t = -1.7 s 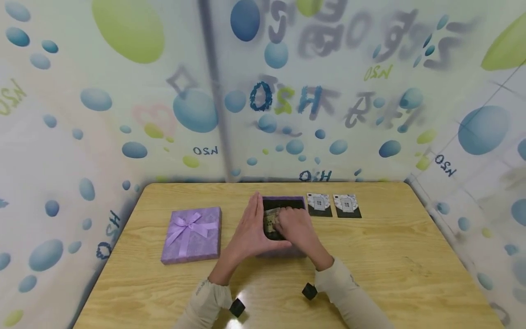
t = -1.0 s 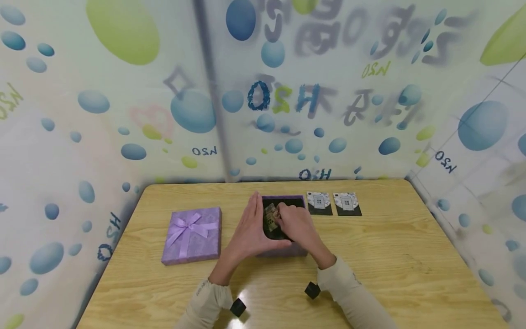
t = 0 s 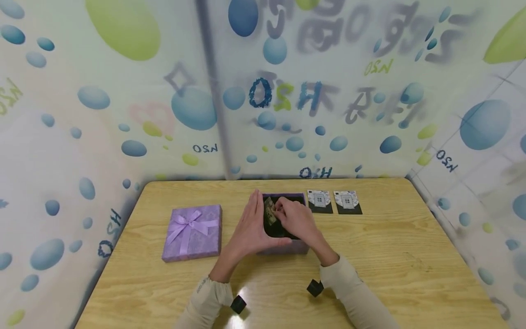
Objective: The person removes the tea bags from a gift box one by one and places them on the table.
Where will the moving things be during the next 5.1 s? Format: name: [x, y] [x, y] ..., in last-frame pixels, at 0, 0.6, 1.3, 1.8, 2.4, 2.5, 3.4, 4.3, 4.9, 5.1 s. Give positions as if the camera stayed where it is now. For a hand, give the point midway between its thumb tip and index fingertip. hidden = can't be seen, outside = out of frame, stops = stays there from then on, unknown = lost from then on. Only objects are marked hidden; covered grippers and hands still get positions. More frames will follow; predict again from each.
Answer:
tea bag with pale yellow-green label: [272, 215] [272, 209] [277, 202] [296, 200] [314, 197] [317, 197] [363, 186] [374, 196] stops
right hand: [271, 213] [272, 208] [281, 200] [302, 197] [319, 198] [322, 197] [370, 184] [381, 194] [380, 200] [379, 202]

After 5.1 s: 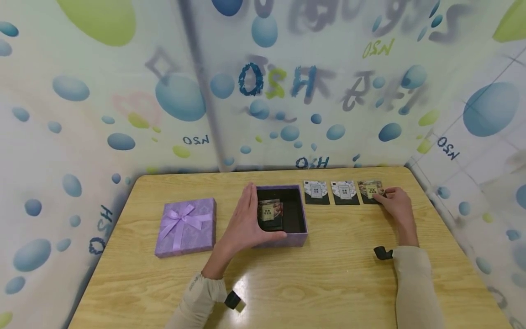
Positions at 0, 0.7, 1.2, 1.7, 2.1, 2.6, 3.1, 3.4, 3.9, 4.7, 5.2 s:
right hand: [377, 193] [369, 184] [314, 191] [268, 210] [267, 221] [266, 225] [265, 227] [266, 222] [268, 206] [266, 220] [261, 205]

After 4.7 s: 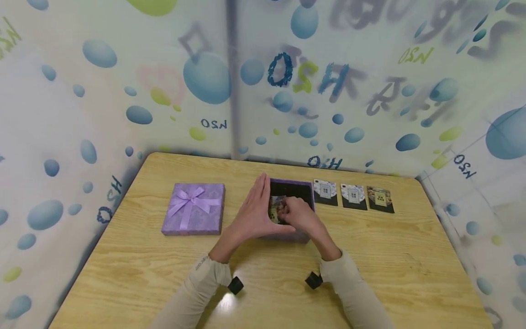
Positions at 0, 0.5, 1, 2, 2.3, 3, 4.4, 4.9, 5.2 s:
tea bag with pale yellow-green label: [277, 210] [276, 206] [279, 206] [299, 210] [309, 212] [328, 211] [333, 225] stops
right hand: [277, 214] [273, 197] [280, 197] [304, 204] [315, 209] [335, 213] [339, 229] [340, 213] [327, 204]

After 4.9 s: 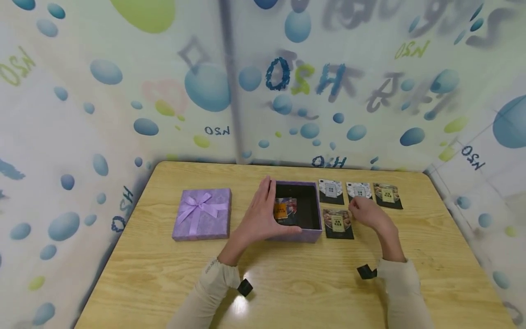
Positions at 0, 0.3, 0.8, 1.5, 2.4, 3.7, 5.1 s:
tea bag with orange label: [284, 211] [284, 211] [284, 211] [282, 210] [281, 210] [280, 211] [337, 199]
right hand: [346, 211] [332, 204] [305, 197] [285, 217] [281, 221] [277, 213] [342, 203]

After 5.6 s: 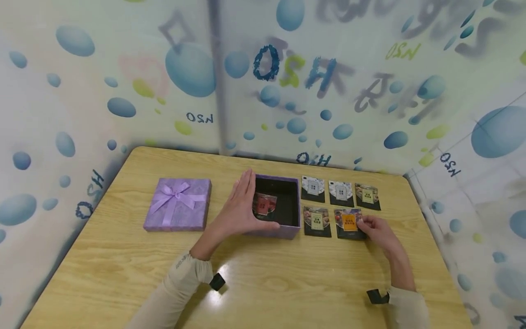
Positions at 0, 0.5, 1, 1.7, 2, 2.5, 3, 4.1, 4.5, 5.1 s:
right hand: [354, 223] [355, 225] [354, 225] [341, 207] [342, 217] [322, 195] [262, 197] [262, 206] [260, 210] [251, 206]

